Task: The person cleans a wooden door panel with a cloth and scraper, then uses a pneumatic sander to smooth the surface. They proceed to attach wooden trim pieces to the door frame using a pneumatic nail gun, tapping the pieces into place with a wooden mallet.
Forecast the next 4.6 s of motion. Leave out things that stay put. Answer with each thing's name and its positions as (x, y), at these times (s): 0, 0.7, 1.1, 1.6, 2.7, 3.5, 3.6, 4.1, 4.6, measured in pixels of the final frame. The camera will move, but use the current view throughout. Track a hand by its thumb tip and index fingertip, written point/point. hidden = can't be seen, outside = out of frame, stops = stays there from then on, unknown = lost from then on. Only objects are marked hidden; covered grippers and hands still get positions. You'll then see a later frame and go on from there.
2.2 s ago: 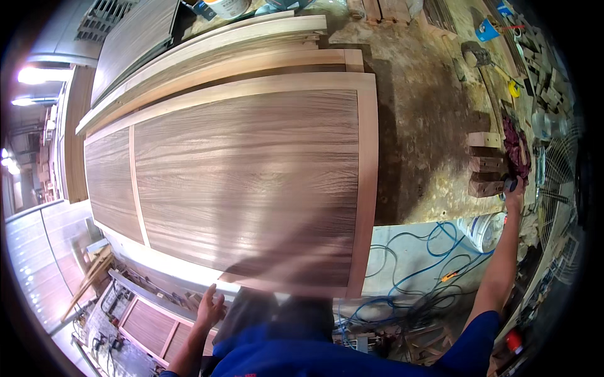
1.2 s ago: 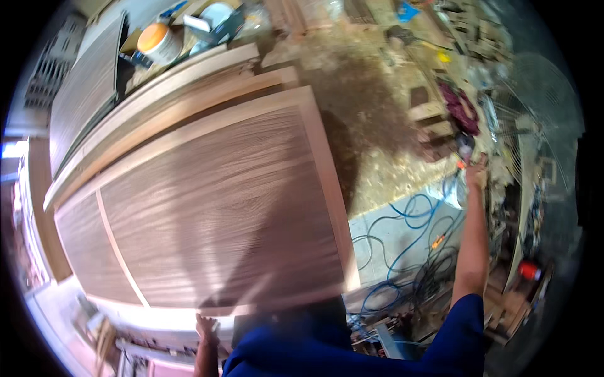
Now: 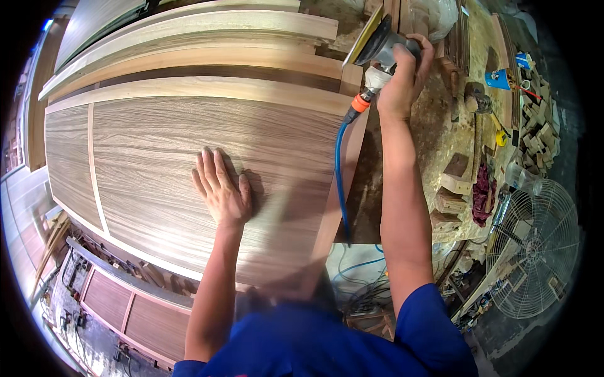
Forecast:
pneumatic orbital sander: (379, 45) (312, 271) (132, 247) (54, 189) (28, 114) (27, 133) (28, 165) (117, 306) (216, 368)
left hand: (244, 174)/(216, 149) (214, 248)/(202, 231) (170, 288)/(166, 279) (139, 283)/(143, 280) (79, 232)/(83, 231) (70, 222)/(73, 220) (67, 214)/(70, 213) unknown
right hand: (398, 44)/(406, 36) (330, 281)/(340, 260) (130, 258)/(132, 237) (50, 186)/(51, 178) (25, 114)/(26, 108) (26, 128)/(27, 121) (28, 162)/(28, 153) (121, 306)/(124, 306) (220, 369)/(231, 371)

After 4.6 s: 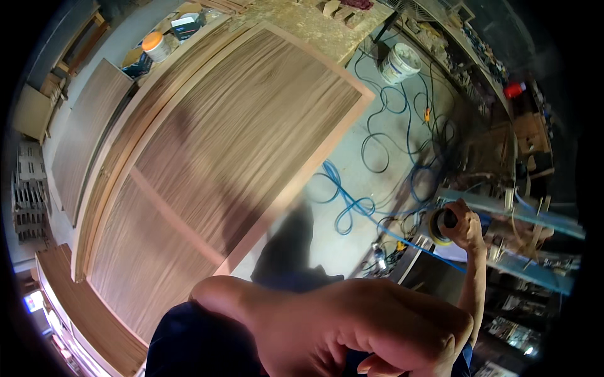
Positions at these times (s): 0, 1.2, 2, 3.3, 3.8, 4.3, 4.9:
pneumatic orbital sander: (441, 224) (369, 13) stops
wooden-handled scraper: hidden outside (279, 7) (317, 99) (321, 32) (258, 27) (252, 27)
gray and red pneumatic nail gun: hidden outside (380, 1) (321, 31) stops
left hand: outside outside/(324, 0) (283, 6)/(283, 10) (320, 122)/(317, 120) (249, 88)/(232, 80) (241, 67)/(224, 63) (242, 68)/(224, 63)
right hand: (445, 225)/(448, 206) (370, 18)/(368, 13) (388, 10)/(390, 8) (336, 94)/(322, 84) (320, 35)/(322, 33) (257, 33)/(258, 29) (254, 30)/(258, 30)

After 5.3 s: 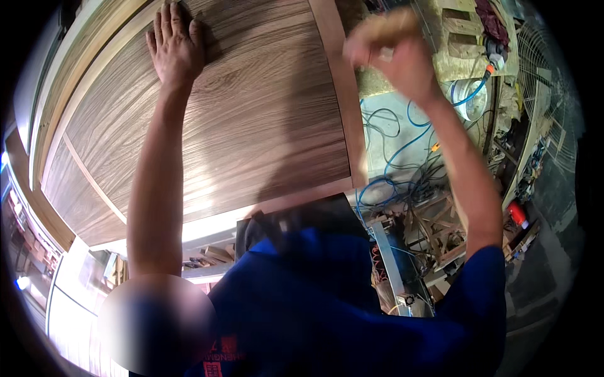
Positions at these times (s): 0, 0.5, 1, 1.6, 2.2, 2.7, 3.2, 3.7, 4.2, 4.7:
wooden-handled scraper: (379, 33) (344, 211) (345, 205) (182, 210) (78, 151) (71, 165) (61, 119) (75, 61) (81, 37) (82, 29)
left hand: (199, 18)/outside (194, 21)/(172, 3) (200, 21)/(177, 2) (110, 166)/(94, 155) (109, 174)/(91, 162) (112, 174)/(95, 162) (112, 176)/(103, 164) (102, 171)/(92, 159) (100, 169)/(91, 157) (100, 166)/(91, 155)
right hand: (353, 54)/(357, 55) (342, 203)/(343, 201) (345, 197)/(346, 202) (199, 201)/(200, 201) (85, 145)/(87, 146) (80, 155)/(81, 155) (67, 119)/(66, 114) (72, 85)/(80, 65) (75, 61)/(84, 42) (75, 50)/(82, 38)

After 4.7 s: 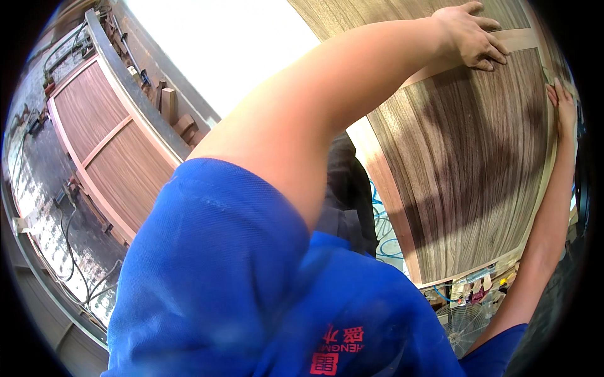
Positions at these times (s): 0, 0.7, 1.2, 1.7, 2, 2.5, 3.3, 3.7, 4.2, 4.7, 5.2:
wooden-handled scraper: (557, 81) (563, 96) (532, 132) (547, 92) (542, 84) (512, 211) (502, 237) (502, 237) (503, 235) (478, 289) (465, 281)
left hand: (489, 68)/(503, 61) (491, 72)/(504, 63) (466, 67)/(488, 63) (457, 68)/(474, 63) (456, 69)/(472, 63) (460, 48)/(465, 35) (451, 31)/outside (444, 26)/outside (425, 4)/outside outside (438, 10)/outside
right hand: (556, 80)/(553, 78) (561, 95)/(556, 93) (522, 115)/(515, 118) (526, 73)/(519, 75) (519, 65)/(513, 69) (494, 199)/(489, 200) (474, 268)/(475, 270) (484, 222)/(492, 223) (487, 235)/(497, 232) (483, 269)/(484, 270) (465, 267)/(464, 272)

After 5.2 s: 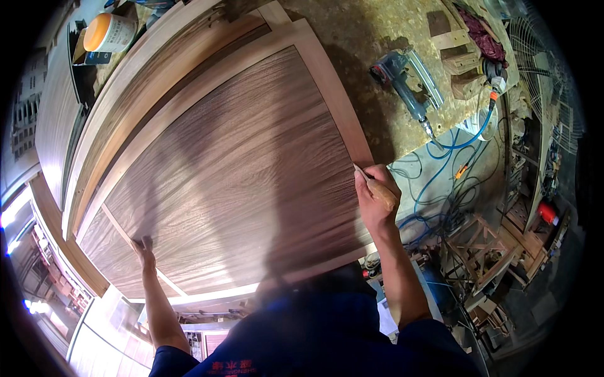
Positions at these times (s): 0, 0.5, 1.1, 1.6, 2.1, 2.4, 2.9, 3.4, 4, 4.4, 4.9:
wooden-handled scraper: (374, 187) (378, 184) (325, 164) (325, 164) (325, 164) (325, 164) (325, 164) (325, 164) (325, 164) (325, 164) (317, 167)
gray and red pneumatic nail gun: (406, 81) (406, 81) (406, 81) (438, 81) (116, 223) (100, 213) (100, 215) (101, 220) (109, 233) (194, 293) (382, 303)
left hand: (142, 236)/(133, 236) (143, 239)/(130, 239) (146, 237)/(137, 236) (154, 232)/(135, 235) (169, 246)/(146, 233) (169, 248)/(149, 235) (172, 247)/(152, 235) (170, 247)/(151, 235) (169, 247)/(149, 235) (170, 243)/(153, 234) (326, 141)/(299, 121)
right hand: (358, 173)/(364, 178) (360, 174)/(364, 178) (343, 181)/(349, 181) (449, 94)/(457, 83) (137, 231)/(141, 225) (116, 216)/(118, 212) (115, 219)/(116, 210) (117, 225)/(117, 216) (129, 242)/(129, 233) (228, 297)/(229, 285) (373, 309)/(379, 298)

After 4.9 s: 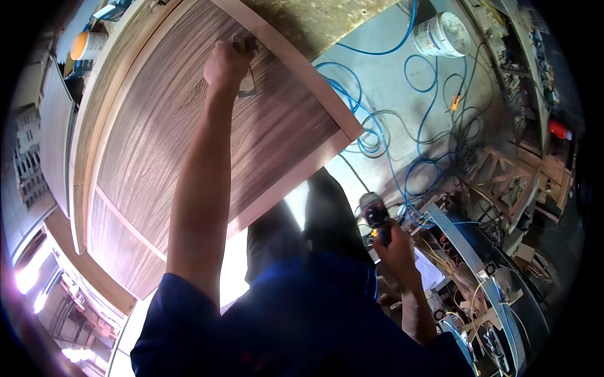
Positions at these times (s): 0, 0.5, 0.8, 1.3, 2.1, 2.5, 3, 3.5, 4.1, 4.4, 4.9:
wooden-handled scraper: (244, 71) (300, 149) (322, 167) (313, 157) (351, 172) (348, 170) (348, 170) (357, 177) (353, 175) (358, 176) (273, 238)
gray and red pneumatic nail gun: (376, 215) (394, 191) (387, 190) (402, 161) outside outside outside outside outside outside (382, 85)
left hand: (255, 55)/(230, 51) (311, 145)/(307, 142) (317, 161)/(319, 148) (311, 157)/(312, 150) (345, 180)/(348, 174) (342, 179)/(343, 173) (344, 180)/(345, 172) (346, 188)/(354, 173) (344, 184)/(347, 176) (347, 182)/(354, 169) (283, 226)/(283, 222)
right hand: (375, 238)/(381, 223) (390, 216)/(393, 205) (388, 214)/(391, 203) (402, 190)/(404, 179) outside outside outside (235, 2)/outside (239, 7)/(240, 0) (285, 26)/(287, 17) (388, 119)/(386, 103)

